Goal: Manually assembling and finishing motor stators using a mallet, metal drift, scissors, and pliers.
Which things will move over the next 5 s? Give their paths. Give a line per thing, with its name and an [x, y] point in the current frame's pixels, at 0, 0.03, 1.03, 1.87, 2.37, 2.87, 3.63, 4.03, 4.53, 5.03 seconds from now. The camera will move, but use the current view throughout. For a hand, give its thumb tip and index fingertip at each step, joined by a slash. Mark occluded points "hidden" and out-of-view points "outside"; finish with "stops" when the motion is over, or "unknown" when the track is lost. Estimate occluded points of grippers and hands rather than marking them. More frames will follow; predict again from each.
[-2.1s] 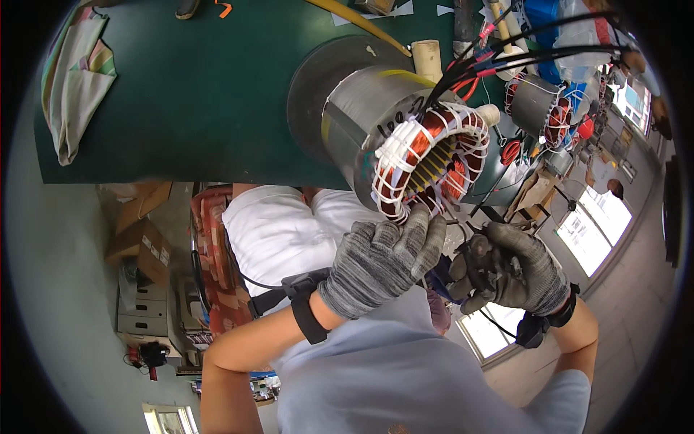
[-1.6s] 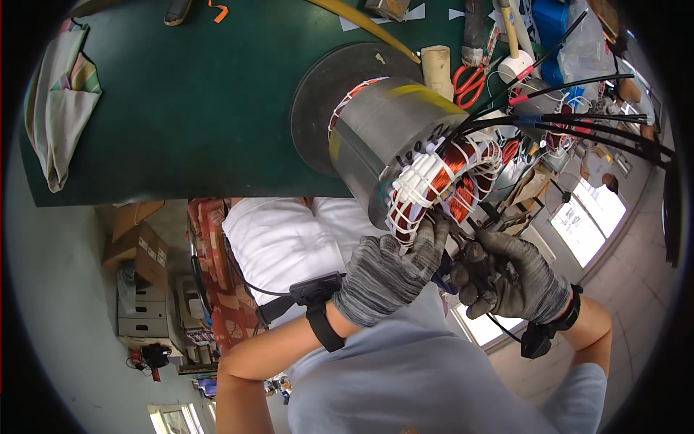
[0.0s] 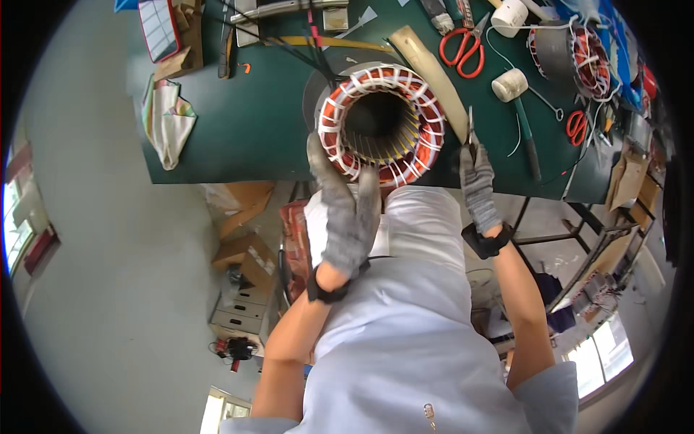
copper-wound stator with black lead wires: [380, 125] [375, 123] [344, 122] [318, 132] [239, 182] [240, 188] [235, 193] [236, 194] [230, 195] [236, 199]
thin yellow bamboo stick: [331, 42] [331, 42] [331, 42] [331, 42] [331, 42] [292, 49] [311, 94] [308, 95] [303, 96] [299, 97]
left hand: [365, 180]/[316, 144] [366, 172]/[320, 138] [381, 168]/[343, 138] [324, 180]/[311, 142] [207, 213]/[219, 197] [187, 218]/[204, 205] [209, 250]/[202, 235] [206, 251]/[206, 236] [225, 237]/[196, 235] [209, 256]/[210, 241]
right hand: [462, 167]/[462, 151] [462, 162]/[462, 146] [405, 136]/[403, 126] [392, 129]/[393, 105] [248, 147]/[252, 130] [299, 45]/[295, 39] [259, 128]/[257, 128] [261, 129]/[261, 129] [256, 128]/[256, 127] [268, 125]/[264, 129]

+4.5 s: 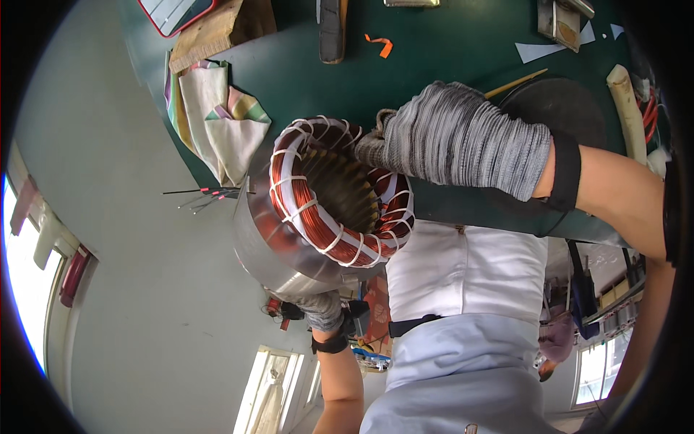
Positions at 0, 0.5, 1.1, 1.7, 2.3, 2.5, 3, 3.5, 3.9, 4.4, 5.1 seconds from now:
copper-wound stator with black lead wires: [322, 208] [328, 210] [353, 228] [358, 221] [368, 221] [360, 226] [364, 226] [355, 222] [316, 200] [376, 236] [360, 222]
thin yellow bamboo stick: [461, 107] [447, 101] [468, 230] [487, 141] [492, 139] [484, 137] [485, 134] [477, 133] [440, 192] [497, 199] [492, 155]
left hand: [318, 263]/[278, 259] [297, 285]/[293, 257] [312, 311]/[319, 263] [338, 299]/[336, 270] [358, 309]/[350, 283] [355, 307]/[344, 283] [351, 304]/[339, 281] [346, 292]/[332, 271] [295, 272]/[269, 253] [294, 291]/[317, 260] [320, 300]/[312, 274]
right hand: [387, 151]/[380, 142] [400, 141]/[390, 141] [440, 239]/[423, 219] [434, 182]/[414, 163] [436, 176]/[427, 157] [431, 177]/[419, 168] [429, 178]/[419, 172] [429, 176]/[422, 173] [383, 188]/[357, 175] [457, 217]/[443, 189] [436, 181]/[427, 160]

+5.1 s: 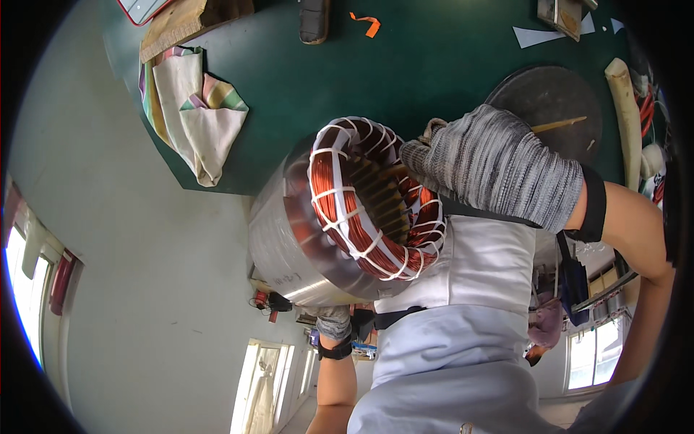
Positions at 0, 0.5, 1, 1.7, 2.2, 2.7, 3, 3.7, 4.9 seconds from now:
copper-wound stator with black lead wires: [345, 214] [300, 185] [277, 163] [439, 234] [549, 196] [563, 195] [563, 195] [563, 195] [575, 210]
thin yellow bamboo stick: [485, 142] [461, 99] [489, 9] [473, 10] stops
long beige wrapped bar: [628, 128] [628, 128] [628, 128] [628, 128] [628, 128] [628, 128] [628, 128] [638, 151] hidden
left hand: [307, 295]/[297, 268] [201, 265]/[219, 234] [192, 235]/[197, 206] [366, 270]/[369, 224] [505, 247]/[537, 232] [450, 258]/[454, 237] [514, 242]/[469, 213] unknown
right hand: [427, 170]/[416, 147] [390, 109]/[374, 90] [374, 100]/[360, 66] [473, 263]/[489, 200] [562, 188]/[576, 158] [587, 159]/[601, 141] [585, 171]/[597, 151] [597, 119]/[615, 95] [649, 162]/[640, 120]

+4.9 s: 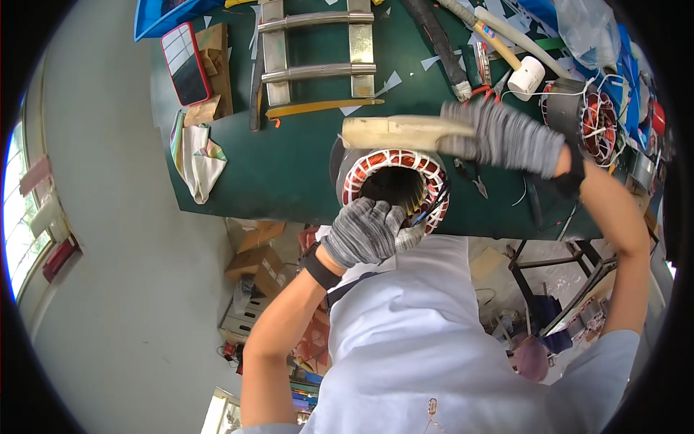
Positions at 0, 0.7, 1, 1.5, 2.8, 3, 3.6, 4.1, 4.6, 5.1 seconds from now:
copper-wound stator with black lead wires: [393, 189] [402, 185] [397, 227] [397, 227] [398, 197] [400, 206] [400, 207] [399, 210] [412, 219] [404, 214]
long beige wrapped bar: [455, 136] [440, 103] [466, 106] [454, 102] stops
red and white marker pen: [481, 62] [481, 62] [481, 62] [481, 62] [478, 56] hidden hidden hidden hidden [413, 148]
left hand: [400, 232]/[396, 215] [406, 226]/[420, 213] [368, 156]/[381, 127] [251, 180]/[263, 162] [307, 182]/[308, 163] [314, 186]/[311, 162] [309, 187]/[308, 161] [306, 183]/[307, 161] [313, 183]/[310, 158] [314, 180]/[312, 154]
right hand: [455, 137]/[442, 115] [417, 125]/[420, 88] [446, 103]/[444, 79] [462, 213]/[453, 195] [469, 51]/[470, 40] [471, 49]/[475, 35] [397, 187]/[392, 165] [398, 180]/[390, 160] [398, 187]/[391, 173] [428, 172]/[428, 152]

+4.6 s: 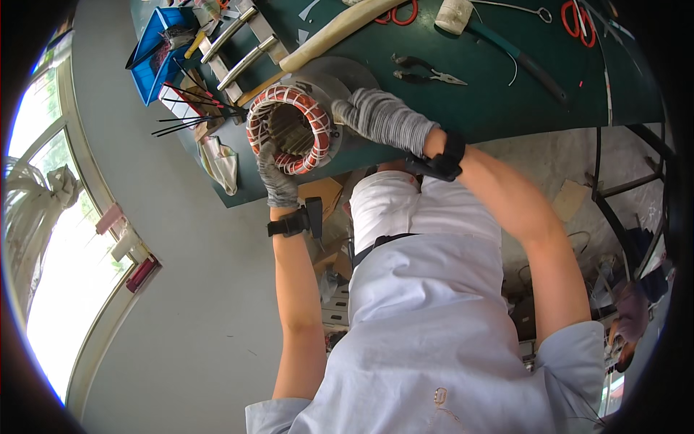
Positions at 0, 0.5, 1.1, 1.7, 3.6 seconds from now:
copper-wound stator with black lead wires: [294, 126] [290, 125] [296, 144] [475, 190] [656, 268]
red and white marker pen: hidden [352, 76] [411, 41] [411, 41] hidden
left hand: [268, 142]/[270, 126] [274, 140]/[272, 123] [275, 140]/[297, 128] [364, 132]/[387, 128] [656, 230]/[652, 231]
right hand: [341, 114]/[338, 107] [367, 88]/[355, 71] [335, 110]/[328, 95] [456, 117]/[459, 88] [650, 268]/[651, 261]

